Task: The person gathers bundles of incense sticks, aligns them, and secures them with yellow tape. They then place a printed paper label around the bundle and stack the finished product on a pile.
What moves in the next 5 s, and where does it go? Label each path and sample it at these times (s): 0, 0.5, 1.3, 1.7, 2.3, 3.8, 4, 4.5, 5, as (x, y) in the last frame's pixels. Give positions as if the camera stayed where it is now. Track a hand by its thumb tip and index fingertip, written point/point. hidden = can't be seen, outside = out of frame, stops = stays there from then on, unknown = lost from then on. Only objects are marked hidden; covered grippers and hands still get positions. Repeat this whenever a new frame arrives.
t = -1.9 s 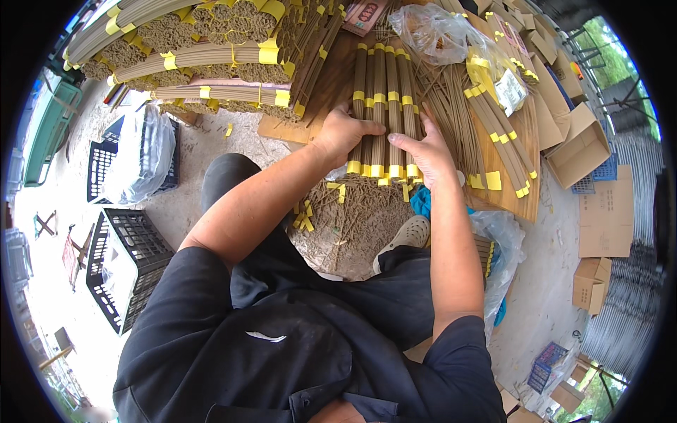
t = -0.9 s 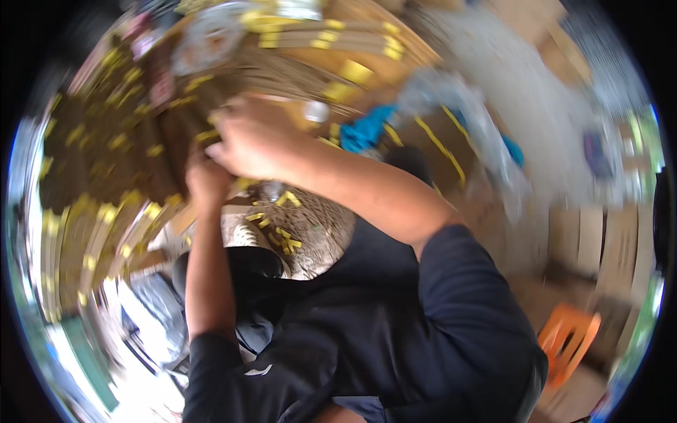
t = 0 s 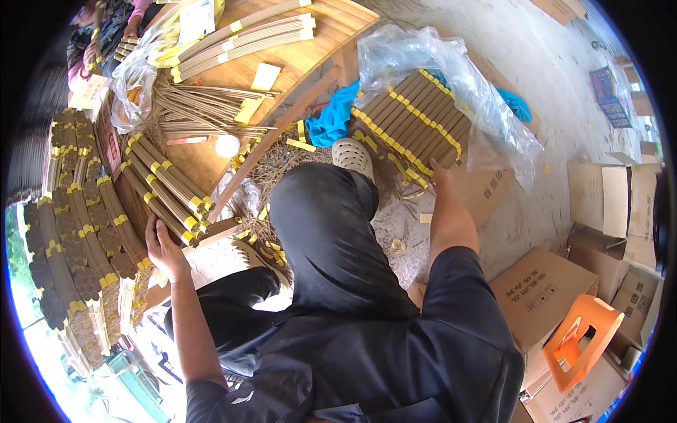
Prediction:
bunch of yellow-taped incense bundles: (162, 188) (167, 178) (172, 174) (166, 179) (81, 183) (86, 194) (85, 196) (86, 199) (87, 206)
single yellow-taped incense bundle: (444, 151) (391, 69) (173, 151) hidden hidden hidden hidden hidden hidden
left hand: (157, 221)/(155, 212) (164, 210)/(158, 204) (160, 181)/(158, 187) (152, 182)/(167, 179) (107, 214)/(84, 197) (100, 207)/(77, 203) (97, 217)/(76, 203) (90, 217)/(77, 205) (79, 216)/(75, 206)
right hand: (433, 159)/(439, 167) (377, 152)/(381, 152) (162, 163)/(184, 138) (154, 180)/(177, 161) (97, 215)/(83, 159) (86, 204)/(72, 161) (85, 204)/(71, 163) (78, 205)/(65, 162) (77, 205)/(65, 161)

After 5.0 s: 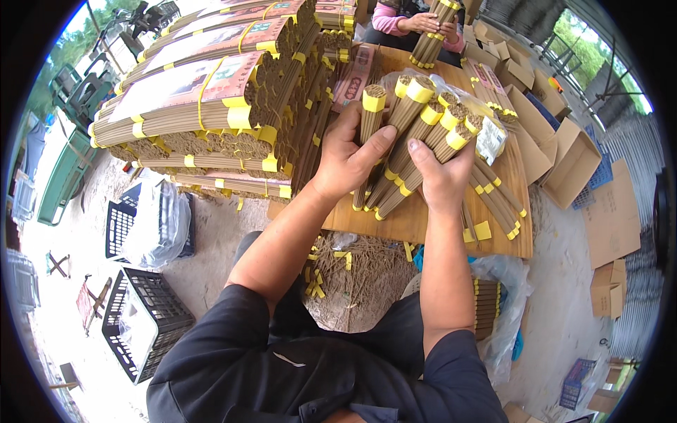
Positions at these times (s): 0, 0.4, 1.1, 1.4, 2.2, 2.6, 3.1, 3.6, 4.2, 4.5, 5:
bunch of yellow-taped incense bundles: (407, 148) (402, 147) (403, 142) (406, 145) (409, 131) (413, 140) (411, 140) (413, 140) (410, 142) (423, 139) (416, 142)
left hand: (389, 132)/(386, 115) (386, 122)/(383, 119) (401, 131)/(395, 103) (404, 136)/(397, 105) (400, 137)/(382, 89) (413, 209)/(397, 115) (417, 191)/(409, 130) (412, 179)/(406, 118) (412, 196)/(400, 123) (414, 203)/(403, 131) (413, 199)/(403, 135)
right hand: (415, 141)/(445, 112) (411, 142)/(441, 111) (408, 137)/(443, 110) (424, 130)/(460, 109) (400, 150)/(439, 92) (392, 153)/(440, 103) (408, 166)/(451, 94) (404, 152)/(440, 104) (405, 152)/(429, 107) (426, 141)/(451, 105) (415, 160)/(427, 116)

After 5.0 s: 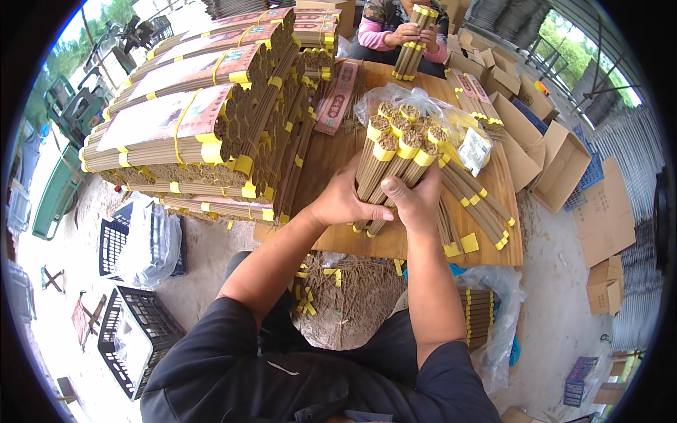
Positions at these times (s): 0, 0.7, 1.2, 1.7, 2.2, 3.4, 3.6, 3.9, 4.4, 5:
left hand: (394, 218)/(383, 153) (406, 209)/(392, 133) (402, 205)/(388, 139) (398, 207)/(390, 151) (402, 208)/(393, 148) (400, 208)/(401, 148) (401, 207)/(400, 151) (401, 192)/(388, 135) (388, 192)/(383, 131) (387, 175)/(387, 124)
right hand: (389, 181)/(404, 134) (435, 177)/(420, 132) (420, 165)/(432, 143) (477, 141)/(477, 128) (442, 140)/(424, 117) (413, 166)/(431, 135) (413, 171)/(421, 145) (416, 168)/(429, 148) (390, 168)/(429, 144) (393, 165)/(423, 147)

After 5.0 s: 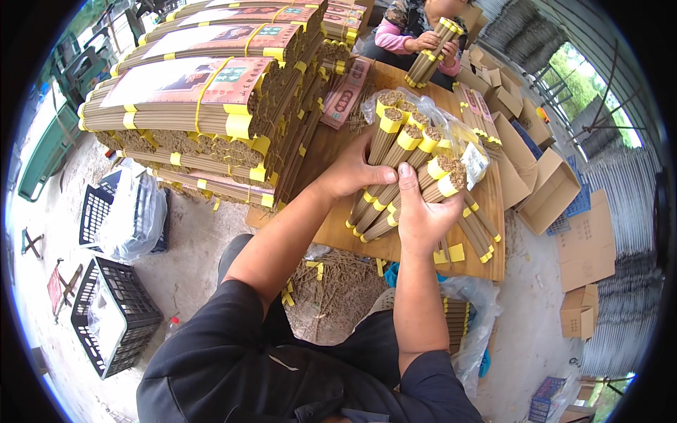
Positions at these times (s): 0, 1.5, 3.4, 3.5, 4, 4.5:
bunch of yellow-taped incense bundles: (407, 166) (416, 171) (459, 166) (456, 177) (426, 182) (369, 156)
left hand: (397, 177)/(400, 128) (398, 191)/(415, 153) (401, 108)/(405, 99) (413, 176)/(429, 142) (414, 221)/(417, 181) (390, 188)/(388, 179)
right hand: (405, 169)/(435, 156) (420, 167)/(449, 156) (480, 132)/(484, 120) (464, 148)/(475, 135) (421, 167)/(437, 146) (457, 207)/(478, 181)

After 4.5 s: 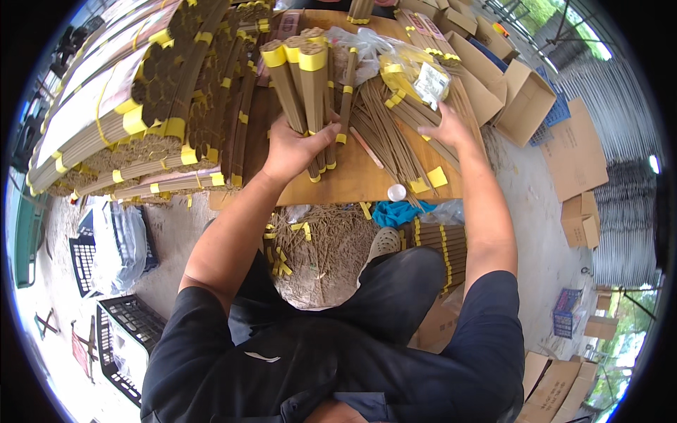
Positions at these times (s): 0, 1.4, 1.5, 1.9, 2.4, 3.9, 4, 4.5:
bunch of yellow-taped incense bundles: (304, 100) (346, 103) (347, 102) (354, 102) (351, 99) (340, 106) stops
single yellow-taped incense bundle: hidden hidden hidden hidden (372, 113) (463, 69) (456, 74) (378, 95)
left hand: (336, 126)/(332, 118) (343, 141)/(324, 87) (342, 150)/(324, 85) (342, 139)/(313, 82) (359, 166)/(313, 87) (353, 158)/(322, 89) stops
right hand: (421, 130)/(438, 99) (342, 139)/(363, 82) (341, 138)/(364, 81) (337, 124)/(365, 72) (334, 129)/(359, 70) (440, 116)/(446, 75) (427, 105)/(451, 73) (372, 116)/(364, 96)

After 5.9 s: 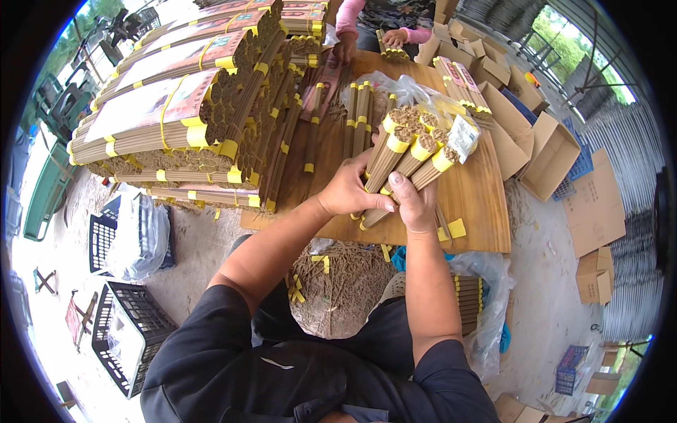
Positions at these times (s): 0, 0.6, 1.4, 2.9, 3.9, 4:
bunch of yellow-taped incense bundles: (402, 162) (395, 150) (388, 155) (382, 157) stops
left hand: (394, 212)/(388, 154) (394, 196)/(367, 141) (388, 200)/(381, 147) (385, 201)/(396, 160) (379, 211)/(389, 160) (378, 210)/(388, 158)
right hand: (393, 172)/(394, 144) (407, 161)/(408, 136) (399, 172)/(407, 130) (375, 182)/(401, 127) (358, 185)/(405, 130) (356, 188)/(405, 127)

